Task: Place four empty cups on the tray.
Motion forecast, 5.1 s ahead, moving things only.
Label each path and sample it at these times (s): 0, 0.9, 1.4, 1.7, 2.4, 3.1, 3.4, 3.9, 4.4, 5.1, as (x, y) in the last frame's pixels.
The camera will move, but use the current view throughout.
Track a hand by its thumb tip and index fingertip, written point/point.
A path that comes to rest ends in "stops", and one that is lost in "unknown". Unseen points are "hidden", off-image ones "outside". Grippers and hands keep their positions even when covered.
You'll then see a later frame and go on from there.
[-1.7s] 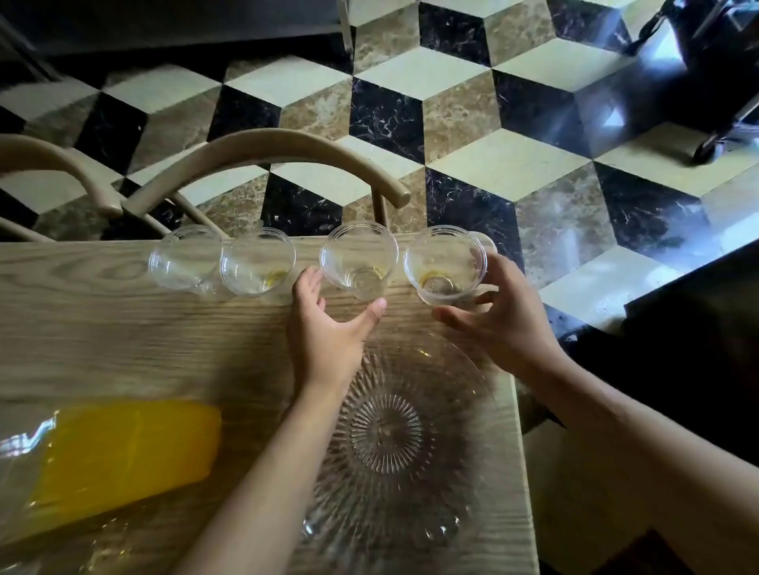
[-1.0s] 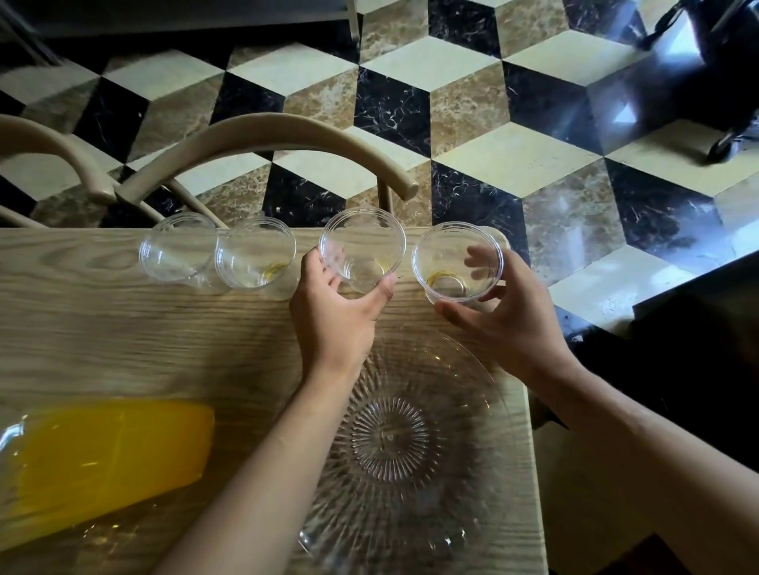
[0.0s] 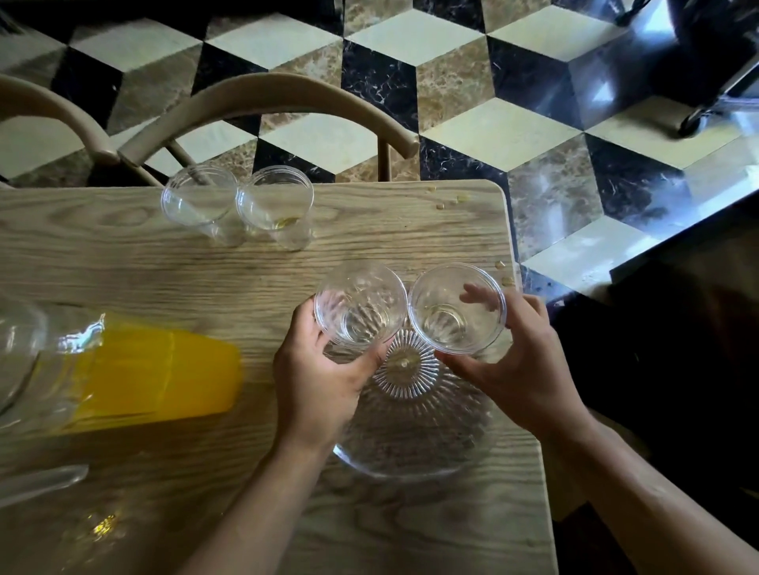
clear plastic cup: (277, 205) (277, 205) (277, 205) (277, 205) (277, 205) (277, 205) (277, 205) (278, 208) (220, 124) (475, 155)
clear plastic cup: (205, 203) (205, 203) (205, 203) (205, 203) (205, 203) (205, 203) (205, 203) (207, 202) (121, 110) (15, 53)
left hand: (393, 343)/(339, 293) (399, 352)/(320, 285) (383, 357)/(278, 240) (328, 257)/(179, 99) outside (206, 262)/(184, 204) (233, 256)/(202, 201) (229, 241)/(203, 197) (142, 160)/(119, 104) (127, 237)/(29, 28)
right hand: (438, 358)/(463, 292) (438, 379)/(474, 275) (458, 395)/(524, 215) (430, 347)/(513, 102) (298, 250)/(322, 75) (340, 255)/(341, 199) (317, 251)/(313, 192) (299, 250)/(301, 194) (247, 179)/(262, 106) (456, 261)/(481, 138)

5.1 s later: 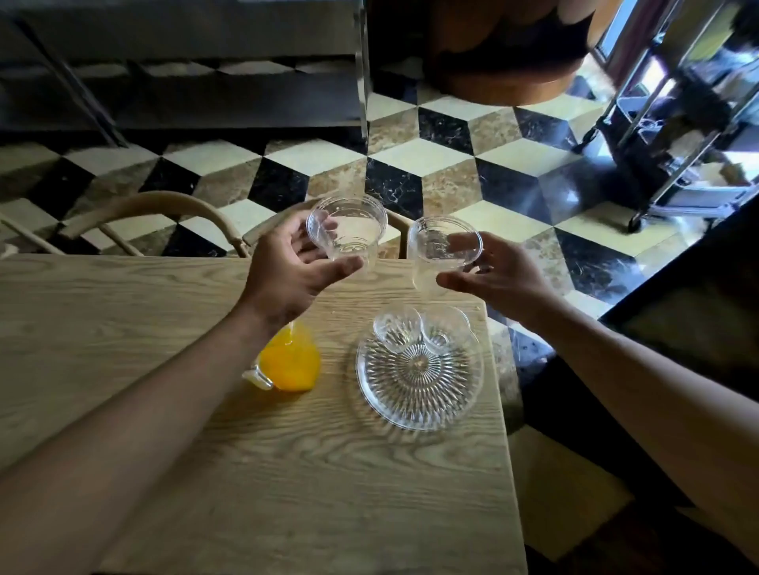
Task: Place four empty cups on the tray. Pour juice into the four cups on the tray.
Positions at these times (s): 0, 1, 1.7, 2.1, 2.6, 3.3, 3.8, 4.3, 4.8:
clear plastic cup: (442, 251) (448, 372) stops
clear plastic cup: (349, 231) (389, 369) stops
glass pitcher of orange juice: (286, 354) (286, 354) (286, 354) (286, 354) (286, 354) (286, 354) (286, 354) (276, 331) (272, 334)
left hand: (364, 267)/(334, 220) (400, 398)/(371, 358) (396, 403)/(371, 362) (399, 409)/(374, 364) (394, 422)/(358, 370) (350, 476)/(305, 432) (255, 423)/(226, 387) (278, 375)/(274, 316) (271, 374)/(285, 326)
right hand: (439, 282)/(448, 244) (443, 401)/(456, 363) (442, 405)/(456, 365) (441, 408)/(453, 367) (453, 420)/(476, 368) (418, 461)/(430, 436) (278, 391)/(292, 374) (264, 359)/(262, 371) (263, 363)/(250, 372)

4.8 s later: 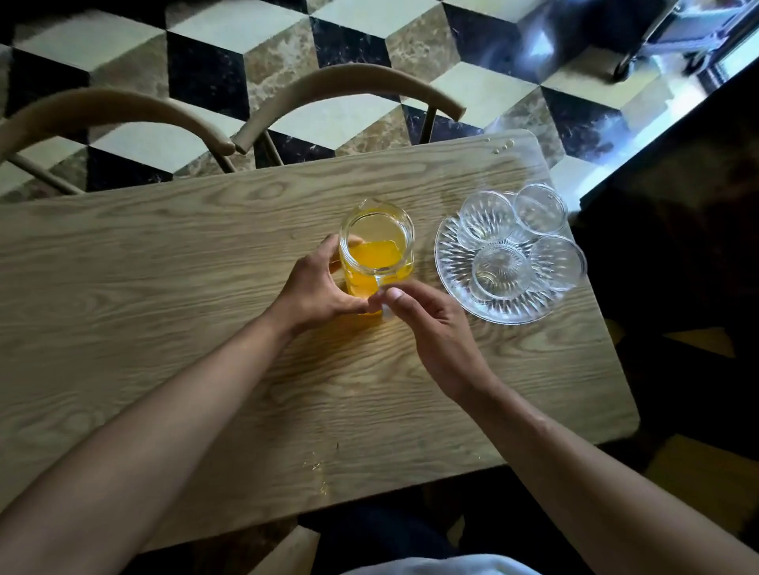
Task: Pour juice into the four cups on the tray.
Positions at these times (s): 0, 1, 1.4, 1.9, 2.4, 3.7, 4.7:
glass pitcher of orange juice: (376, 257) (538, 369) (705, 372) (731, 307) (696, 281) (659, 271) (665, 265)
left hand: (384, 304)/(362, 245) (560, 394)/(485, 366) (709, 412)/(626, 362) (725, 351)/(661, 309) (690, 317)/(639, 297) (670, 299)/(665, 308) (701, 275)/(643, 310)
right hand: (391, 293)/(374, 308) (617, 368)/(633, 402) outside outside (746, 250)/outside (644, 231)/(678, 256) (626, 225)/(668, 242)

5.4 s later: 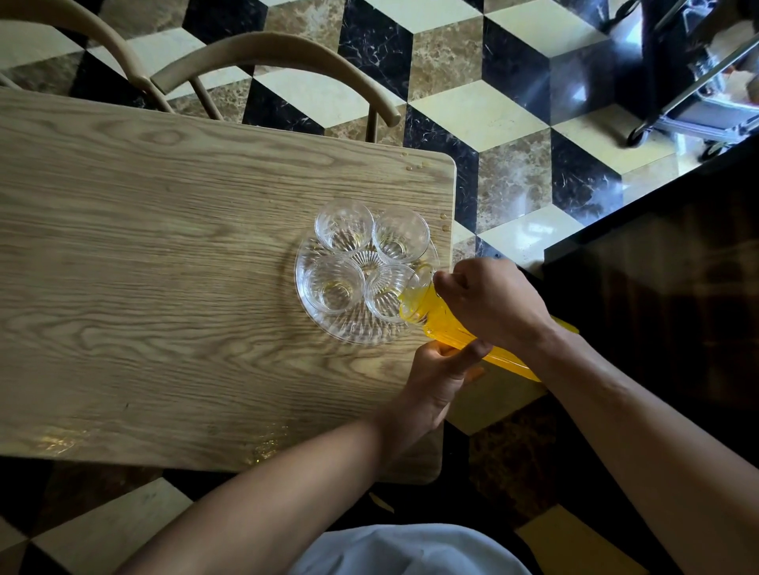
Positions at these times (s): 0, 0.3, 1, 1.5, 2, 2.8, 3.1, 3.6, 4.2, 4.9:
glass pitcher of orange juice: (474, 325) (475, 324) (476, 325) (479, 326) (481, 325) (479, 323) (481, 322) (471, 317) (478, 289) (491, 259)
left hand: (500, 346)/(453, 361) (502, 345)/(467, 357) (505, 342)/(474, 351) (509, 344)/(478, 352) (510, 343)/(480, 348) (507, 339)/(476, 340) (509, 340)/(479, 342) (495, 338)/(449, 348) (499, 310)/(468, 319) (517, 268)/(483, 280)
right hand: (441, 272)/(475, 298) (441, 268)/(474, 296) (441, 267)/(474, 295) (443, 266)/(476, 296) (445, 262)/(477, 293) (440, 261)/(474, 291) (440, 257)/(471, 289) (449, 259)/(479, 290) (462, 227)/(489, 262) (466, 197)/(499, 220)

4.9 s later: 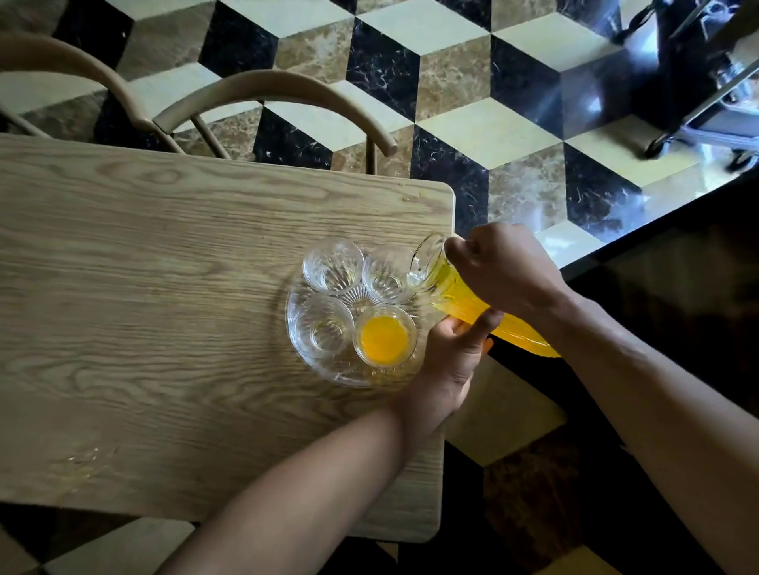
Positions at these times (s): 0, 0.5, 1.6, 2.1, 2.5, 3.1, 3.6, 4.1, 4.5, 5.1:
glass pitcher of orange juice: (484, 302) (481, 298) (477, 294) (477, 294) (479, 294) (482, 291) (470, 286) (441, 277) (431, 271) (416, 269)
left hand: (511, 314)/(481, 319) (514, 309)/(487, 320) (503, 302)/(487, 319) (503, 302)/(488, 319) (506, 300)/(494, 318) (503, 297)/(493, 311) (493, 295)/(458, 321) (458, 284)/(431, 312) (452, 282)/(438, 303) (428, 269)/(429, 293)
right hand: (454, 238)/(489, 264) (441, 237)/(478, 260) (422, 236)/(454, 258) (423, 235)/(455, 258) (425, 236)/(460, 256) (424, 230)/(459, 251) (421, 221)/(454, 247) (389, 210)/(426, 237) (367, 207)/(405, 231) (356, 210)/(392, 229)

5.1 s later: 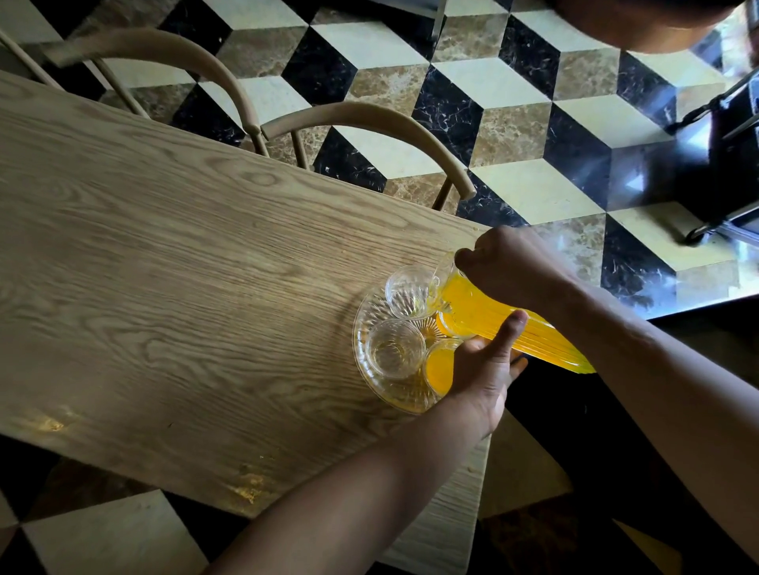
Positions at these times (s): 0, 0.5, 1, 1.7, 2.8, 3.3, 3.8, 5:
glass pitcher of orange juice: (510, 313) (507, 308) (506, 307) (507, 312) (514, 316) (512, 353) (495, 385) (490, 387)
left hand: (536, 318)/(508, 337) (532, 305)/(506, 329) (533, 307)/(507, 330) (537, 311)/(515, 336) (536, 323)/(508, 333) (532, 358)/(503, 364) (520, 395)/(498, 396) (509, 398)/(496, 403)
right hand: (461, 248)/(492, 272) (453, 245)/(486, 266) (450, 247)/(482, 267) (450, 250)/(483, 269) (469, 242)/(499, 272) (461, 269)/(492, 304) (438, 308)/(472, 338) (427, 315)/(459, 339)

